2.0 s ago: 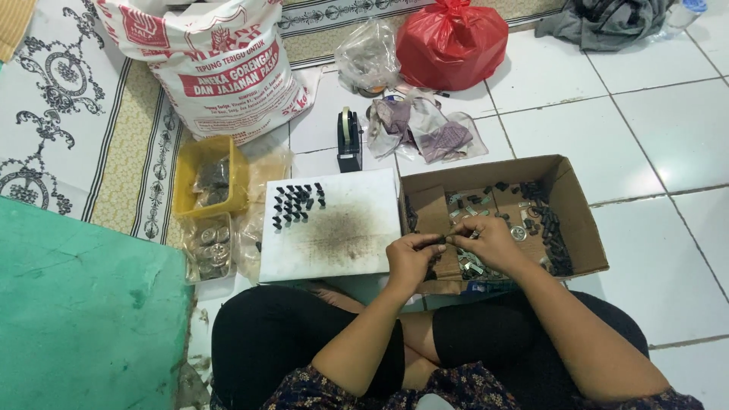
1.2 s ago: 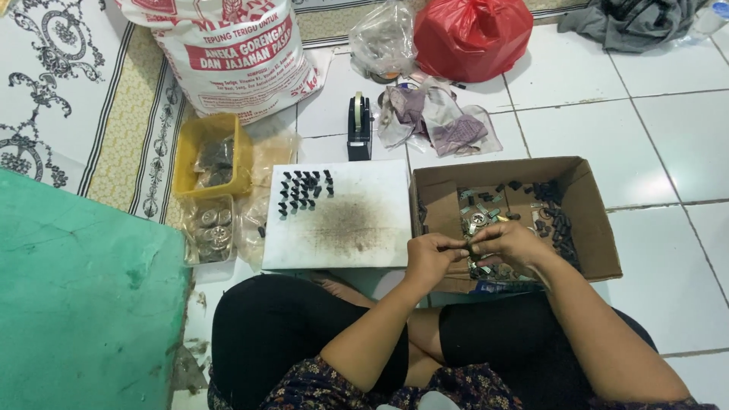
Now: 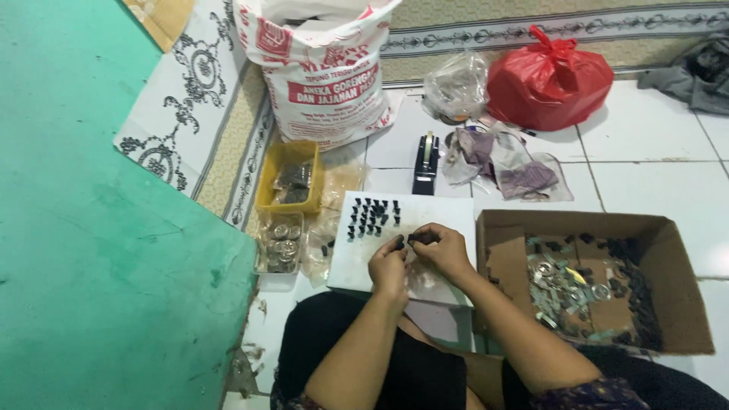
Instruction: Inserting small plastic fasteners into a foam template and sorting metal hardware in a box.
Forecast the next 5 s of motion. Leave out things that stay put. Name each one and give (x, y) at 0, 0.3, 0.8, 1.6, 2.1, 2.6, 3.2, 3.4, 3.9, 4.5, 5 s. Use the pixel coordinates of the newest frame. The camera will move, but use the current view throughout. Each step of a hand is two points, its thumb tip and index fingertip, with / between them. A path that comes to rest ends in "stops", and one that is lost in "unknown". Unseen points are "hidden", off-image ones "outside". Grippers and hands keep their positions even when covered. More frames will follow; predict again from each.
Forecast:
small black plastic fastener: (407, 239) (395, 232) (398, 231) (391, 213) stops
left hand: (406, 251)/(401, 238) (403, 247)/(398, 232) (404, 245)/(401, 234) (548, 295)/(554, 288) (537, 272)/(541, 261) (530, 273)/(535, 269) (509, 276)/(510, 278) (517, 278)/(515, 282) (526, 290)/(520, 286) (542, 278)/(539, 265) (521, 270)/(519, 259)
right hand: (412, 247)/(414, 235) (401, 233)/(402, 228) (406, 234)/(406, 227) (591, 275)/(599, 273) (613, 278)/(611, 281) (605, 276)/(602, 275) (585, 300)/(594, 293) (580, 295)/(585, 288) (574, 288)/(572, 282) (548, 282)/(548, 276) (545, 265)/(547, 254)

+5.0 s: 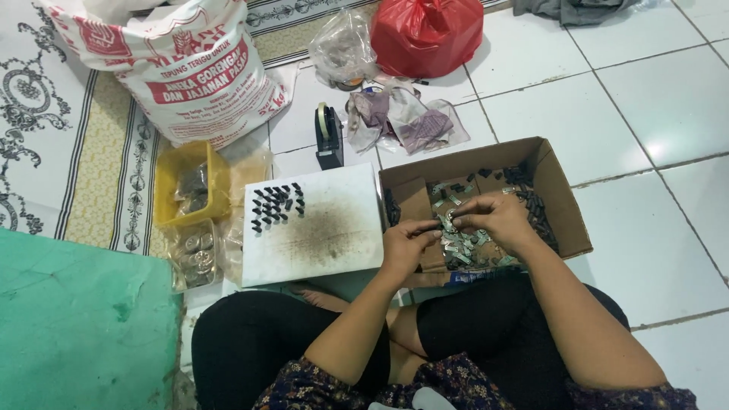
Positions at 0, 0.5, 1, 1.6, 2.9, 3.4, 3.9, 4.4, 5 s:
small black plastic fastener: (452, 220) (437, 222) (442, 231) (446, 230) (302, 218) stops
left hand: (437, 235)/(435, 224) (434, 233)/(431, 224) (439, 238)/(438, 227) (443, 237)/(442, 229) (311, 232)/(296, 222) (320, 233)/(309, 222) (435, 228)/(436, 220) (459, 226)/(463, 218) (452, 220)/(453, 213)
right hand: (459, 224)/(459, 212) (445, 227)/(443, 216) (452, 238)/(447, 224) (453, 238)/(452, 226) (312, 218)/(311, 213) (329, 221)/(327, 214) (460, 204)/(461, 194) (498, 211)/(493, 205) (488, 213)/(492, 207)

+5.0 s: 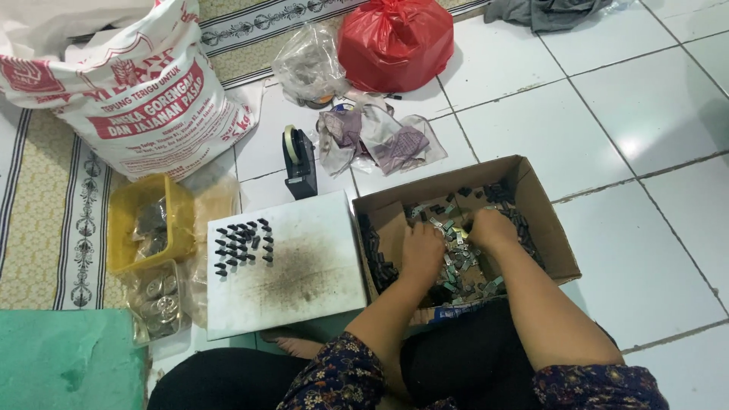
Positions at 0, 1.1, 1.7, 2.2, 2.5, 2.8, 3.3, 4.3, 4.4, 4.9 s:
left hand: (435, 245)/(435, 237) (435, 245)/(437, 236) (440, 260)/(435, 250) (437, 255)/(438, 246) (436, 247)/(437, 245) (436, 240)/(438, 239) (439, 239)/(439, 240) (443, 245)/(438, 235) (442, 247)/(437, 237) (443, 230)/(441, 225)
right hand: (471, 237)/(475, 229) (464, 234)/(460, 225) (468, 243)/(465, 240) (457, 244)/(454, 238) (447, 246)/(442, 239) (446, 243)/(445, 228) (446, 238)/(442, 232) (466, 257)/(470, 252) (467, 258)/(472, 250) (448, 229)/(454, 221)

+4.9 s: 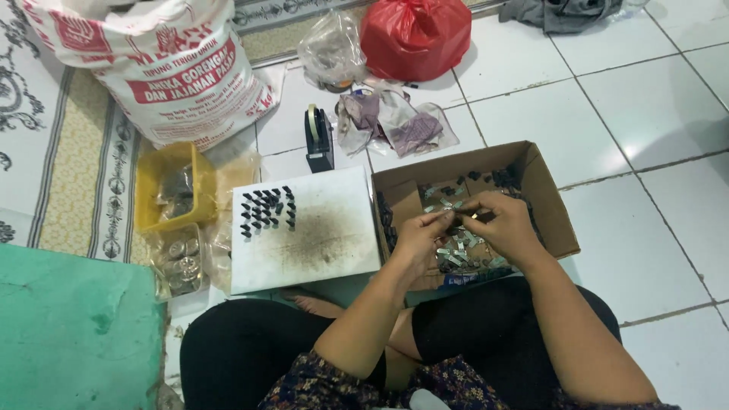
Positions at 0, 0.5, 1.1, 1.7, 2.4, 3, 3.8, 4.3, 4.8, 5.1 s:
small black plastic fastener: hidden hidden hidden hidden (475, 222) (435, 212) (392, 228) (343, 222) (306, 198) (302, 187)
left hand: (453, 217)/(451, 214) (462, 220)/(456, 221) (442, 222)/(435, 217) (445, 235)/(439, 227) (450, 246)/(440, 228) (434, 223)/(426, 211) (400, 233)/(394, 223) (351, 226)/(350, 218) (329, 216)/(331, 210) (327, 206)/(329, 202)
right hand: (460, 216)/(466, 208) (462, 223)/(461, 215) (488, 211)/(492, 199) (500, 231)/(500, 238) (478, 227)/(481, 222) (445, 215)/(445, 206) (406, 229)/(403, 224) (359, 225)/(360, 212) (324, 200)/(321, 194) (321, 189)/(320, 183)

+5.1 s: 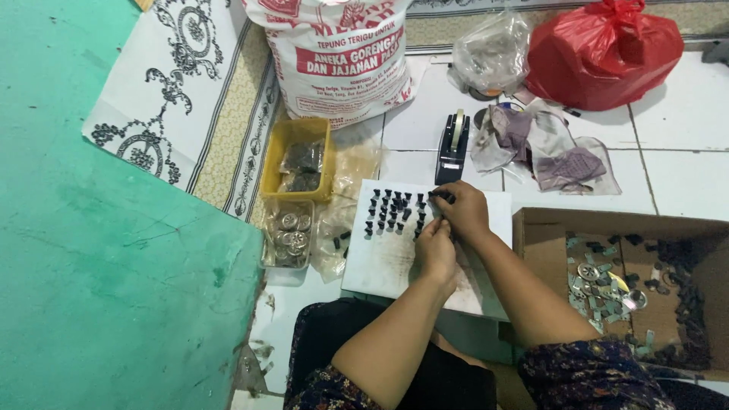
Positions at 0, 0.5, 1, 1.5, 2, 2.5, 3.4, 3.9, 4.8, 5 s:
small black plastic fastener: hidden hidden hidden hidden hidden hidden hidden (540, 270) (570, 273) (557, 268)
left hand: (445, 221)/(444, 216) (509, 219)/(504, 209) (575, 292)/(581, 277) (587, 273)/(600, 257) (564, 249)/(564, 241) (581, 238)/(581, 236) (574, 275)/(566, 262) (547, 280)/(533, 265) (563, 284)/(557, 271) (557, 275)/(547, 257)
right hand: (439, 200)/(438, 193) (525, 224)/(524, 212) (632, 298)/(628, 286) (643, 274)/(632, 260) (660, 274)/(650, 272) (652, 278)/(643, 272) (608, 294)/(609, 287) (600, 283)/(593, 276) (589, 283)/(589, 276) (594, 277)/(593, 268)

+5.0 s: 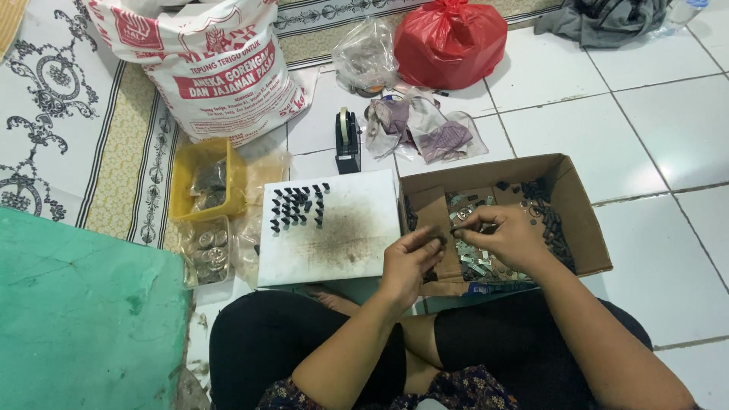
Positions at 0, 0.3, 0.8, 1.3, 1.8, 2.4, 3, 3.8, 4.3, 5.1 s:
small black plastic fastener: (439, 236) (437, 229) (423, 228) (416, 228) (410, 227) (399, 226) (358, 222) (331, 194) stops
left hand: (436, 242)/(432, 229) (433, 229)/(433, 224) (418, 226)/(418, 225) (410, 228)/(412, 234) (405, 229)/(409, 233) (393, 227)/(401, 230) (352, 218)/(364, 223) (351, 205)/(344, 198) (360, 203)/(352, 199) (461, 229)/(461, 231)
right hand: (462, 237)/(460, 229) (466, 231)/(467, 225) (440, 228)/(444, 223) (423, 226)/(426, 221) (422, 223)/(414, 218) (404, 224)/(400, 219) (371, 231)/(366, 215) (345, 199)/(342, 192) (360, 201)/(356, 193) (497, 248)/(497, 240)

